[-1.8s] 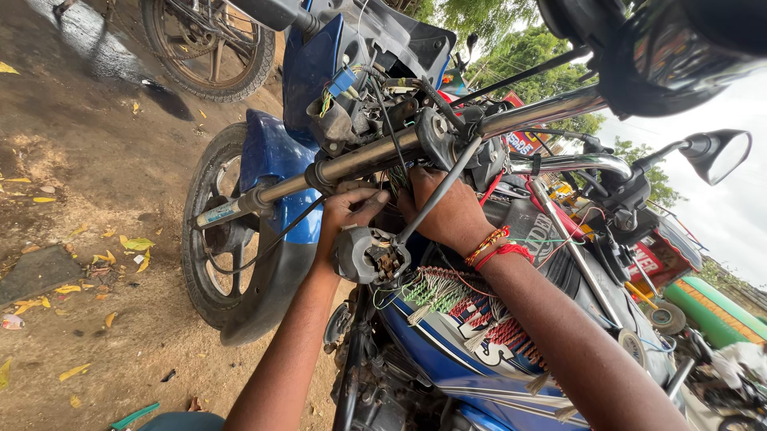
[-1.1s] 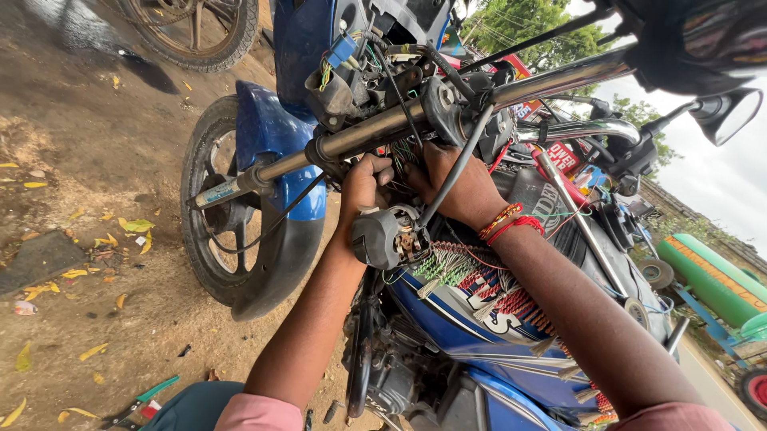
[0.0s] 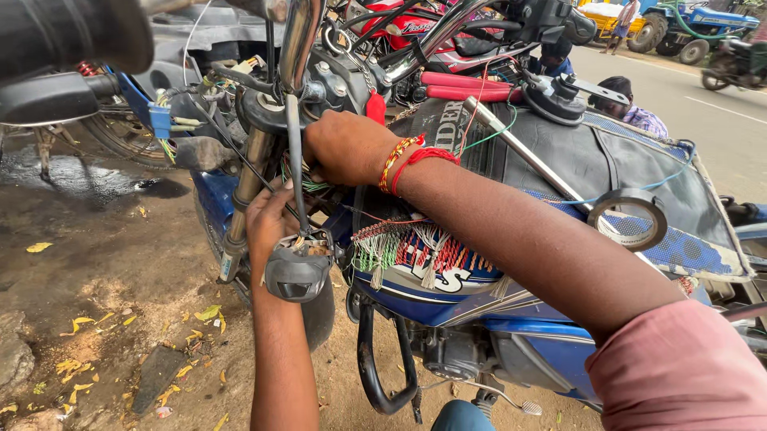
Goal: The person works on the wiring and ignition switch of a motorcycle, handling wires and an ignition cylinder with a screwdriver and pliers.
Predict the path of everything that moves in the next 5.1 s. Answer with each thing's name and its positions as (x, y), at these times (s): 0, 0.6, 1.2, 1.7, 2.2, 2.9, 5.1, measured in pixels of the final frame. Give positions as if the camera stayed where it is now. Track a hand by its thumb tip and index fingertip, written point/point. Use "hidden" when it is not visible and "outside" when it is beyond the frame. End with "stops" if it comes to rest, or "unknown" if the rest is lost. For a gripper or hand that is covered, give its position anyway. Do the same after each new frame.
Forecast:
roll of black tape: (627, 220) (627, 220) (627, 220) (627, 220) (627, 220) outside hidden
bundle of coloured wires: (309, 182) (308, 177) (281, 209) (303, 201) hidden hidden hidden
left hand: (289, 181)/(294, 174) (293, 178)/(297, 177) (276, 196)/(275, 183) (286, 204)/(286, 185) (376, 302)/(368, 286) (663, 251)/(640, 229) outside
right hand: (320, 174)/(319, 163) (323, 165)/(320, 149) (281, 179)/(277, 175) (309, 169)/(311, 166) (309, 170)/(308, 172) (305, 198)/(303, 196) unknown

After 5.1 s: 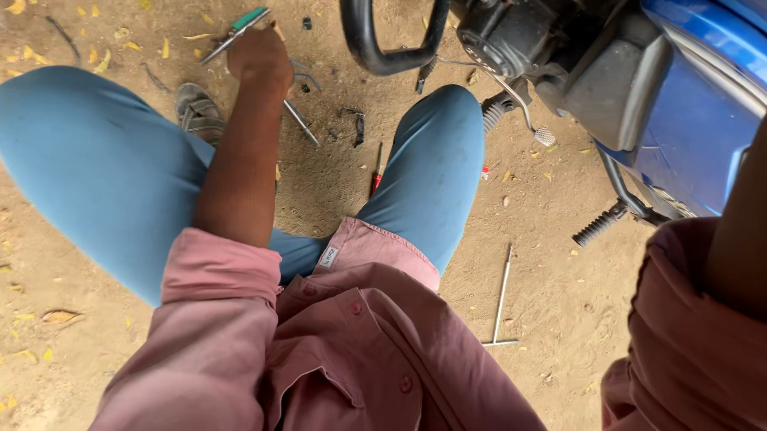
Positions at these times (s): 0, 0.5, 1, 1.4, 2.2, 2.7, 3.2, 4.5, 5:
left hand: (272, 59)/(266, 51) (315, 92)/(309, 84) outside unknown

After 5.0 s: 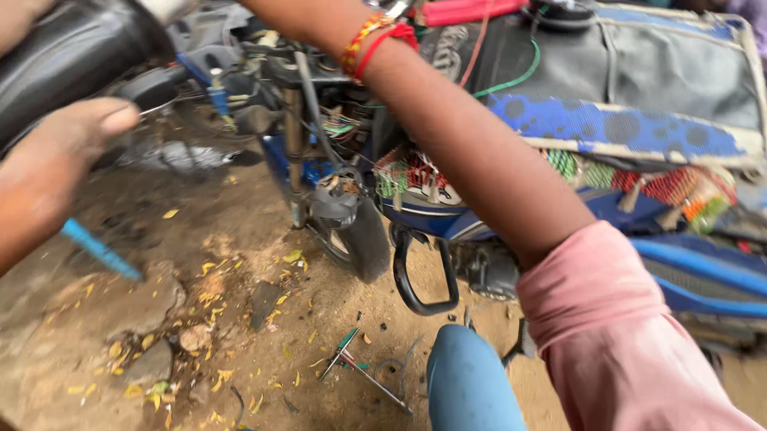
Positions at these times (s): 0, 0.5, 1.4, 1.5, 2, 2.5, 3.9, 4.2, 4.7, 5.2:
round black horn with bracket: (561, 12) (561, 12) (561, 12) (561, 12) (561, 12) (526, 81) (384, 131) (360, 189) (345, 188) (324, 177)
right hand: outside/(275, 8) (207, 101)/(251, 88) outside/(699, 396) outside/(760, 424) (658, 108)/(633, 57) (564, 147)/(513, 70) (429, 163)/(419, 184) (405, 202)/(399, 216) (376, 186)/(385, 209) (360, 183)/(361, 210)

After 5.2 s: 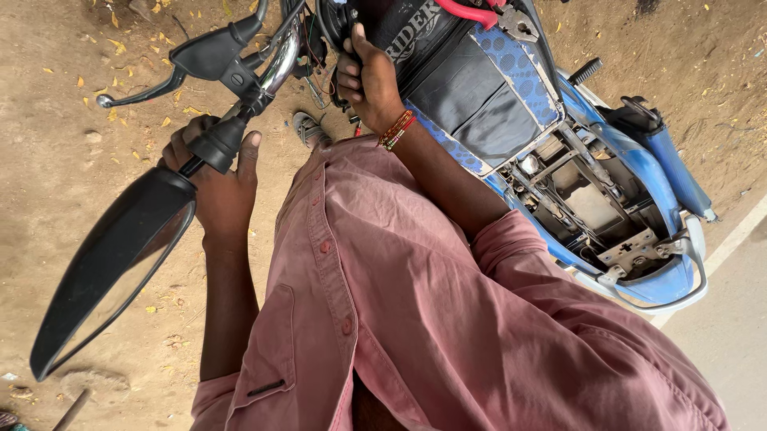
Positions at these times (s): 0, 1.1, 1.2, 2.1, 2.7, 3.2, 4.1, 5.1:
round black horn with bracket: (339, 24) (354, 72) (353, 73) (338, 92) (328, 55) (329, 25) (333, 14) (333, 16)
left hand: (262, 138)/(207, 124) (307, 136)/(300, 131) (317, 120)/(310, 111) (342, 81)/(338, 65) (329, 45)/(324, 33) (342, 41)/(320, 5) (356, 33)/(334, 1) (357, 36)/(336, 35)
right hand: (359, 24)/(349, 50) (373, 77)/(367, 103) (373, 78)/(368, 104) (362, 75)/(342, 35) (335, 90)/outside (340, 60)/outside (339, 48)/outside (343, 50)/outside

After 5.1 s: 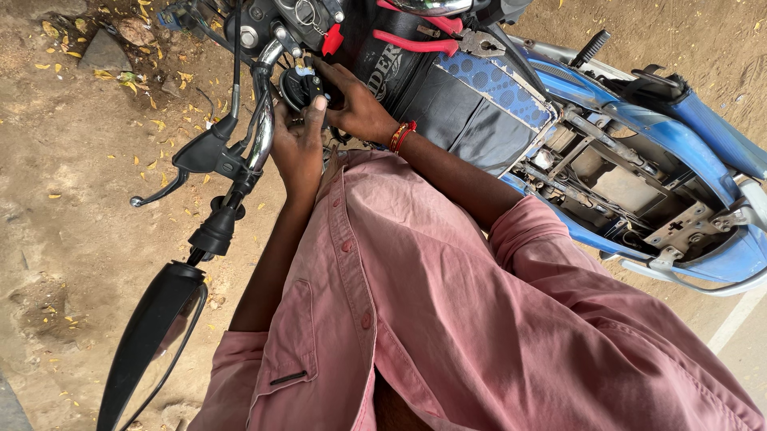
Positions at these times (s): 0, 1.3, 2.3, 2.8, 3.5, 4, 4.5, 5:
left hand: (321, 104)/(307, 104) (329, 107)/(331, 137) (330, 107)/(334, 129) (331, 106)/(337, 124) (331, 107)/(337, 125) (329, 106)/(337, 134) stops

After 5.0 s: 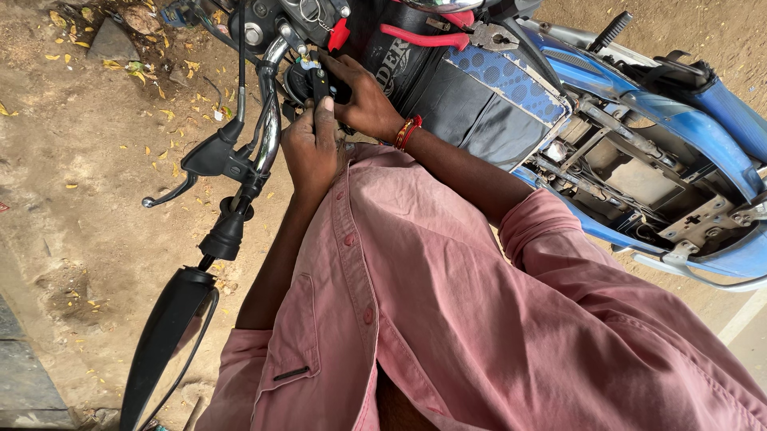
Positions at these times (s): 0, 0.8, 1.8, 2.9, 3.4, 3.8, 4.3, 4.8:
round black horn with bracket: (309, 81) (309, 78) (308, 78) (308, 79) (307, 80) (306, 80) (310, 86) (330, 115)
left hand: (329, 103)/(339, 129) (328, 102)/(339, 123) (325, 99)/(336, 126) (326, 103)/(336, 129) (326, 103)/(336, 130) (323, 103)/(336, 129) (328, 105)/(337, 134) (329, 125)/(326, 138)
right hand: (323, 105)/(319, 48) (323, 105)/(320, 48) (321, 105)/(323, 49) (321, 105)/(324, 50) (321, 105)/(321, 50) (319, 104)/(321, 49) (325, 107)/(323, 54) (342, 141)/(323, 76)

